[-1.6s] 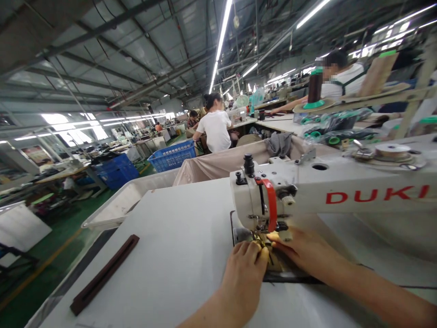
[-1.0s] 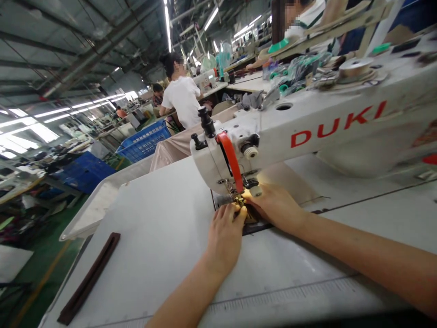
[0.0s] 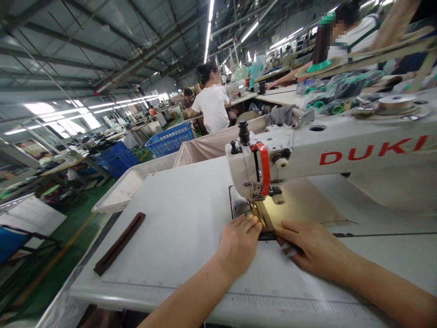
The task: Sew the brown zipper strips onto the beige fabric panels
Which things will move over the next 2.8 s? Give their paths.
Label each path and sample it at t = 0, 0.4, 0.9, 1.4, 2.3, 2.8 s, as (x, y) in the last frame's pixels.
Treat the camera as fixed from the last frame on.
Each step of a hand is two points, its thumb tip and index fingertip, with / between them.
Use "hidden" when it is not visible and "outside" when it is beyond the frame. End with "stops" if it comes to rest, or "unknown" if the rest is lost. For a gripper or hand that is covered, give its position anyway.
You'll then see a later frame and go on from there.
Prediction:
right hand: (288, 242)/(277, 242) (293, 244)/(276, 243) (290, 243)/(276, 243) (288, 245)/(273, 242) (291, 245)/(261, 226) (288, 238)/(267, 229)

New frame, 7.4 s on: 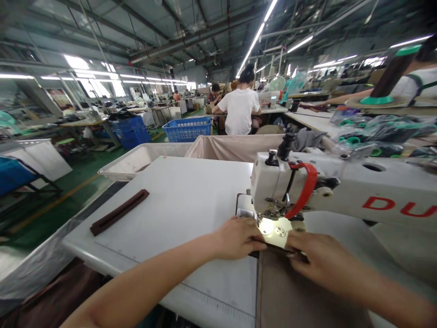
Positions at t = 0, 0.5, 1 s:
beige fabric panel with brown zipper strip: (295, 296) (295, 279) (310, 226)
metal thread snips: (298, 256) (294, 242) (301, 247)
left hand: (267, 251)/(264, 244) (268, 239)/(264, 236) (322, 269)/(306, 258)
right hand: (296, 256)/(289, 258) (287, 242)/(282, 245) (325, 244)/(299, 237)

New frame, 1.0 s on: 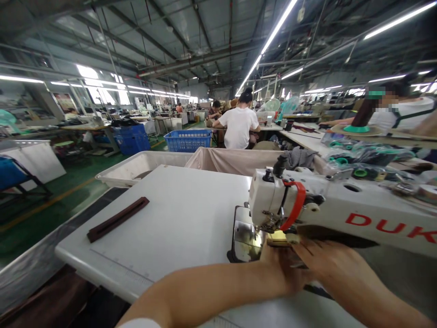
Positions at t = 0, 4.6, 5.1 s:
beige fabric panel with brown zipper strip: (304, 241) (290, 239) (300, 239)
left hand: (316, 286)/(301, 275) (269, 266)/(263, 244) (266, 265)/(261, 247)

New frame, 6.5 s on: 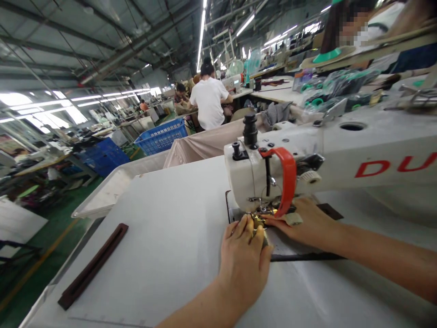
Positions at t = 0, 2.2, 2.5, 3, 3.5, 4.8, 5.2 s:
beige fabric panel with brown zipper strip: (307, 206) (329, 214) (324, 259) (324, 263) (330, 249) (352, 241) (334, 272)
metal thread snips: hidden hidden hidden (282, 254) (306, 291) (303, 236) outside
left hand: (269, 245)/(266, 231) (254, 238)/(263, 232) (264, 245)/(264, 237) (266, 244)/(266, 234) (268, 270)/(273, 257) (267, 232)/(269, 228) (280, 305)/(283, 303)

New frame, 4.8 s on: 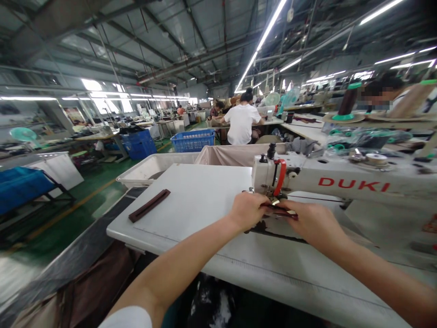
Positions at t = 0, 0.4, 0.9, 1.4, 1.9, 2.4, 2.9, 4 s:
beige fabric panel with brown zipper strip: (314, 217) (303, 238) (305, 234) (303, 229) (304, 216) (302, 216) (302, 217) (295, 210)
metal thread snips: (290, 213) (281, 271) (279, 254) (278, 250) (271, 234) hidden hidden (270, 229)
left hand: (269, 206)/(270, 206) (265, 249)/(267, 250) (272, 254)/(267, 229) (272, 246)/(267, 227) (267, 233)/(265, 217) (266, 227)/(263, 213) (266, 228)/(263, 213) (259, 214)/(263, 216)
right hand: (289, 212)/(277, 206) (293, 266)/(268, 250) (279, 241)/(268, 228) (277, 237)/(267, 225) (272, 222)/(264, 213) (271, 208)/(265, 212) (268, 206)/(267, 208) (273, 220)/(262, 212)

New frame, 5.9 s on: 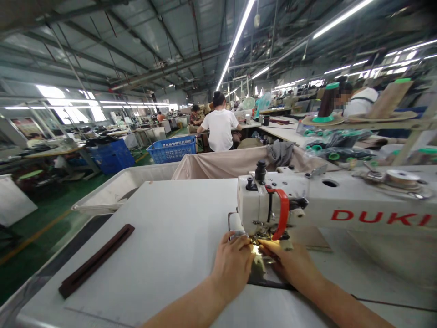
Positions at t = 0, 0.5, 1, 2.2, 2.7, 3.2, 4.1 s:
beige fabric panel with brown zipper strip: (300, 240) (290, 293) (301, 295) (317, 325) (305, 298) (308, 301) (305, 306)
metal thread snips: (269, 260) (276, 251) hidden hidden hidden hidden hidden
left hand: (252, 252)/(258, 252) (264, 269)/(259, 254) (275, 276)/(261, 256) (270, 273)/(268, 264) (265, 272)/(266, 260) (263, 270)/(264, 259) (266, 266)/(266, 255)
right hand: (270, 248)/(258, 242) (274, 255)/(271, 247) (270, 244)/(266, 247) unknown

